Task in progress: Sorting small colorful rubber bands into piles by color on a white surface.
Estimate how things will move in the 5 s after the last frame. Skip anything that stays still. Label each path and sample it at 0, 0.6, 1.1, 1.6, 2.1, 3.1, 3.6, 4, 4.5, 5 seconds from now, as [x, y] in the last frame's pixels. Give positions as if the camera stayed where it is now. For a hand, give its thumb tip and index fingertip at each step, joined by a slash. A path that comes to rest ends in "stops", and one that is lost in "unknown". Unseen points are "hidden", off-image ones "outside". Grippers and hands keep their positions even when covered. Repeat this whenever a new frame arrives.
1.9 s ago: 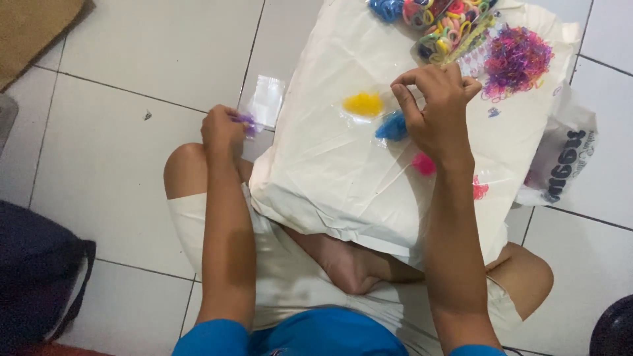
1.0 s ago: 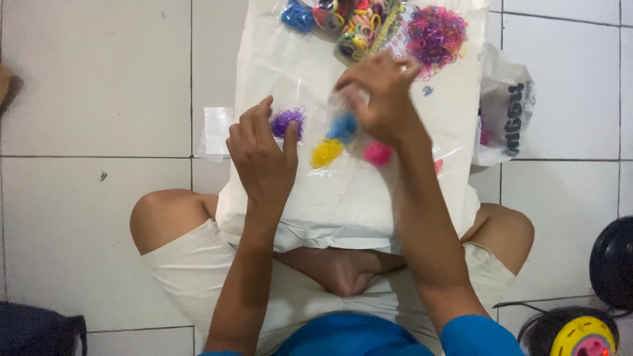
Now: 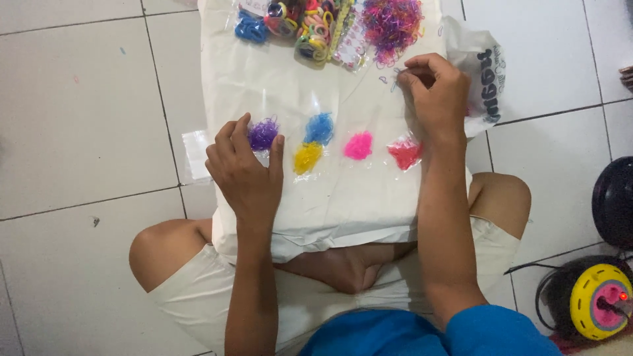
clear bag of purple rubber bands: [262, 134] [262, 134] [262, 134] [262, 134] [262, 134] [262, 134] [262, 130] [277, 142] [281, 151] [287, 156]
left hand: [281, 136]/[249, 117] [282, 137]/[250, 118] [283, 138]/[250, 117] [283, 138]/[250, 118] [284, 139]/[250, 118] [273, 139]/[238, 122] [273, 138]/[249, 119] [282, 149]/[264, 125] [298, 163]/[268, 123] [303, 167]/[284, 127]
right hand: [403, 79]/[406, 67] [413, 74]/[411, 64] [407, 80]/[406, 80] [410, 81]/[409, 82] [415, 84]/[415, 82] [384, 84]/[389, 84] [374, 78]/[378, 78] [314, 121]/[317, 120] [337, 153]/[312, 140] [324, 167]/[301, 148]

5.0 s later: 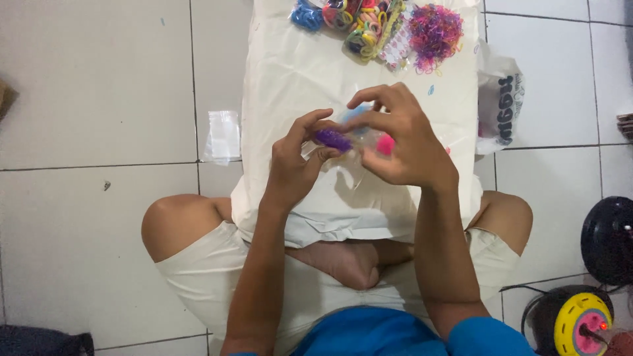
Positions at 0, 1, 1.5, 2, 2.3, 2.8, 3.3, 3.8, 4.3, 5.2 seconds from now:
clear bag of purple rubber bands: [334, 139] [294, 128] stops
clear bag of small blue rubber bands: [354, 117] [354, 117] [354, 117] [354, 117] [354, 117] [358, 122] [384, 106] [391, 148] [391, 182] [344, 139]
clear bag of red rubber bands: [429, 158] [429, 158] [429, 158] [429, 158] [429, 158] [429, 158] [429, 158] [429, 158] [429, 158] [416, 163]
left hand: [338, 155]/[329, 113] [343, 134]/[318, 121] [352, 120]/[328, 100] [361, 119]/[346, 105] [361, 119]/[345, 102] [363, 119]/[346, 101] [384, 117]/[363, 92] [397, 165]/[403, 122] [400, 198]/[409, 159] [369, 148]/[358, 116]
right hand: [364, 156]/[344, 135] [433, 88]/[429, 91] [437, 87]/[431, 96] [409, 87]/[412, 87] [393, 74]/[391, 74] [373, 91]/[367, 85] [408, 82]/[416, 86] [444, 140]/[434, 136] [420, 193]/[404, 180] [445, 155]/[456, 153]

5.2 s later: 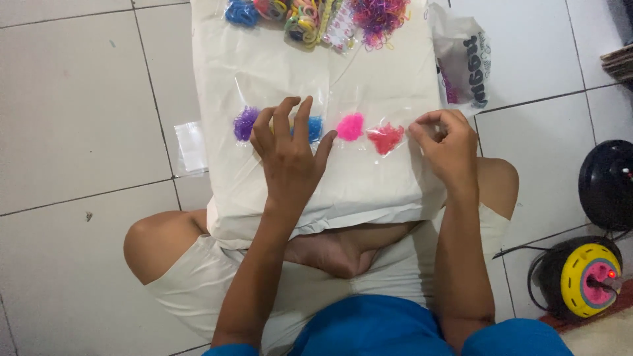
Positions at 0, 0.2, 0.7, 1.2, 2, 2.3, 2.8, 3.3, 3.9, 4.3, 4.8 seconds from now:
clear bag of pink rubber bands: [350, 127] [350, 127] [350, 127] [350, 127] [350, 127] [350, 127] [350, 127] [365, 125] [366, 143] [358, 141] [339, 138]
clear bag of red rubber bands: [386, 137] [402, 133] [393, 156] [391, 169] [387, 165] [386, 155] [388, 145] stops
left hand: [331, 129]/[311, 99] [311, 130]/[287, 116] [385, 186]/[361, 114] [391, 191]/[400, 149] [392, 182]/[393, 140] [392, 173]/[379, 127] [334, 148]/[324, 111] [336, 135]/[333, 134] [344, 136]/[359, 113] [365, 151]/[361, 122] [345, 140]/[333, 106]
right hand: [411, 124]/[422, 121] [433, 128]/[440, 126] [430, 147]/[438, 143] [408, 197]/[400, 167] [415, 164]/[414, 150] [427, 142]/[426, 151] [385, 94]/[382, 78] [380, 107]/[388, 103] [384, 150]/[381, 135] [374, 138]/[379, 135] [376, 47]/[376, 33]

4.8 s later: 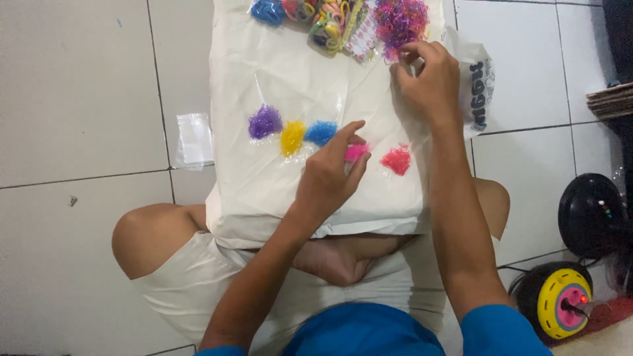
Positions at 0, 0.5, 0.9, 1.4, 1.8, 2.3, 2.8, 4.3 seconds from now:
right hand: [399, 66]/[402, 53] [407, 69]/[407, 67] [413, 83]/[414, 79] [408, 83]/[410, 78] [405, 84]/[403, 79] [408, 83]/[412, 64] [409, 82]/[412, 68] [409, 77]/[410, 73]

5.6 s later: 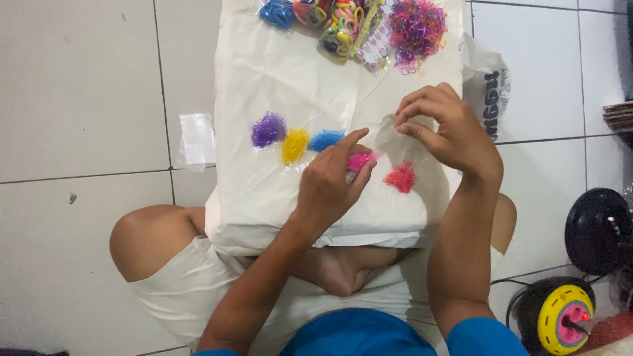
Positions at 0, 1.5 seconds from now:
right hand: [395, 124]/[398, 124] [426, 76]/[425, 74]

